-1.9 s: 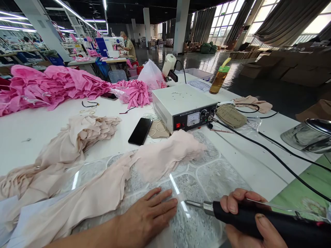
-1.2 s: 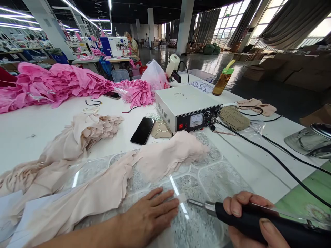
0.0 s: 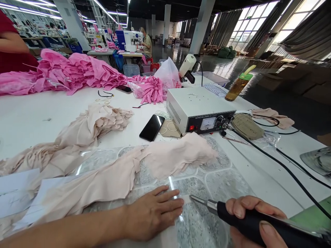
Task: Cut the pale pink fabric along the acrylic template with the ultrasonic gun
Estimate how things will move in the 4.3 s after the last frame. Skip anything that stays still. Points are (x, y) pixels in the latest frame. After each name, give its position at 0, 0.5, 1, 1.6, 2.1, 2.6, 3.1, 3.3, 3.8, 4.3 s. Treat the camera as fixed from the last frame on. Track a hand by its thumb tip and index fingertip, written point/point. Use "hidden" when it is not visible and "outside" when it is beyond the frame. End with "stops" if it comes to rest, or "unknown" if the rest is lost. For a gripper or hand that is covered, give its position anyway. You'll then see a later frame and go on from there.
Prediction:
black ultrasonic cutting gun: (272, 228) (264, 228) (256, 228) (262, 229) (255, 229) (262, 244) (267, 244) (275, 244) (290, 246) outside
single pale pink fabric piece: (160, 238) (155, 242) (153, 243) (149, 247) (147, 247) outside outside outside outside (171, 237)
left hand: (175, 222)/(182, 212) (176, 223)/(181, 213) (175, 224)/(181, 213) (175, 224)/(180, 213) (175, 223)/(180, 212) (176, 222)/(181, 212) (176, 223)/(181, 213) (174, 224)/(180, 212) (161, 241)/(167, 229) (171, 234)/(178, 234)
right hand: (264, 217)/(260, 215) (257, 214)/(256, 215) (250, 215)/(248, 214) (250, 212)/(247, 211) (237, 212)/(238, 212) (249, 227)/(245, 225) (253, 228)/(249, 225) (257, 222)/(257, 220) (253, 218)/(258, 217) (276, 223)/(276, 221)

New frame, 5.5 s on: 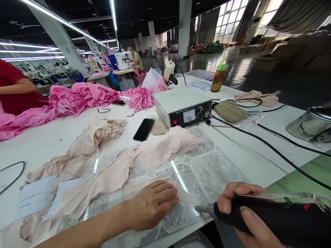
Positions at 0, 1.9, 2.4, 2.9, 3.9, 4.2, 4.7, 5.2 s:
black ultrasonic cutting gun: (272, 218) hidden hidden (244, 202) (219, 172) (218, 171) (217, 170) (235, 180)
left hand: (169, 205)/(181, 202) (174, 213)/(181, 200) (177, 221)/(183, 201) (178, 225)/(183, 204) (178, 222)/(183, 202) (178, 222)/(183, 201) (177, 223)/(183, 202) (179, 226)/(183, 204)

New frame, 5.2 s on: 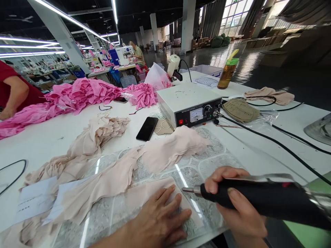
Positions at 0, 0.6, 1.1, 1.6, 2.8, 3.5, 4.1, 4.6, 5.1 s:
black ultrasonic cutting gun: (264, 198) (255, 211) (250, 209) (247, 210) (234, 200) (223, 192) (221, 182) (229, 180) (225, 182)
right hand: (229, 184)/(226, 178) (236, 200)/(232, 196) (234, 199)/(229, 196) (232, 201)/(228, 197) (213, 190)/(214, 190) (203, 182)/(206, 183) (199, 174)/(201, 172) (205, 173)/(205, 169) (204, 175)/(204, 172)

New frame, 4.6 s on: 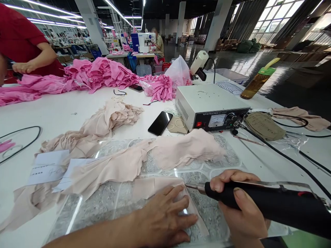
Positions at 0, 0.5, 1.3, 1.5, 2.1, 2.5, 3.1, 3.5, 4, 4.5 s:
black ultrasonic cutting gun: (266, 201) (261, 202) (256, 201) (267, 204) outside outside outside outside outside outside
single pale pink fabric piece: (159, 188) (159, 188) (159, 188) (158, 188) (174, 200) (161, 209) (169, 227) (162, 221) (160, 221) (161, 218)
left hand: (191, 242)/(195, 218) (191, 241)/(196, 218) (192, 242)/(195, 218) (191, 242)/(195, 217) (171, 188)/(184, 189) (166, 182)/(163, 185) (187, 207)/(189, 196) (189, 199)/(188, 204) stops
right hand: (233, 185)/(234, 181) (232, 187)/(232, 184) (226, 184)/(228, 185) (237, 188)/(238, 188) (282, 243)/(271, 235) (297, 247)/(296, 239) outside/(317, 245) outside/(302, 240) outside outside

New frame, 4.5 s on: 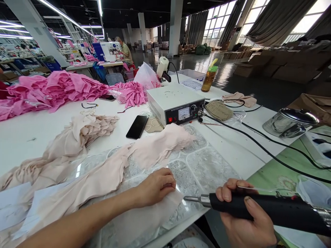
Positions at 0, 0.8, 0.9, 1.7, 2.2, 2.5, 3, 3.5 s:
black ultrasonic cutting gun: (264, 208) (257, 210) (257, 210) (254, 208) (253, 208) (249, 205) (246, 207) (246, 209)
left hand: (173, 187)/(172, 192) (175, 196)/(176, 199) (174, 196)/(175, 200) (175, 199)/(177, 199) stops
right hand: (245, 196)/(239, 189) (245, 198)/(240, 192) (244, 196)/(239, 192) (245, 197)/(239, 191) (248, 198)/(241, 192) (242, 197)/(238, 191) (236, 194)/(234, 194) (237, 197)/(233, 195)

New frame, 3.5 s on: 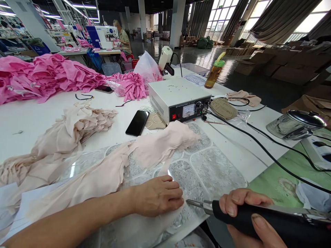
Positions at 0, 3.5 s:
black ultrasonic cutting gun: (269, 225) (253, 216)
single pale pink fabric piece: (150, 223) (151, 230)

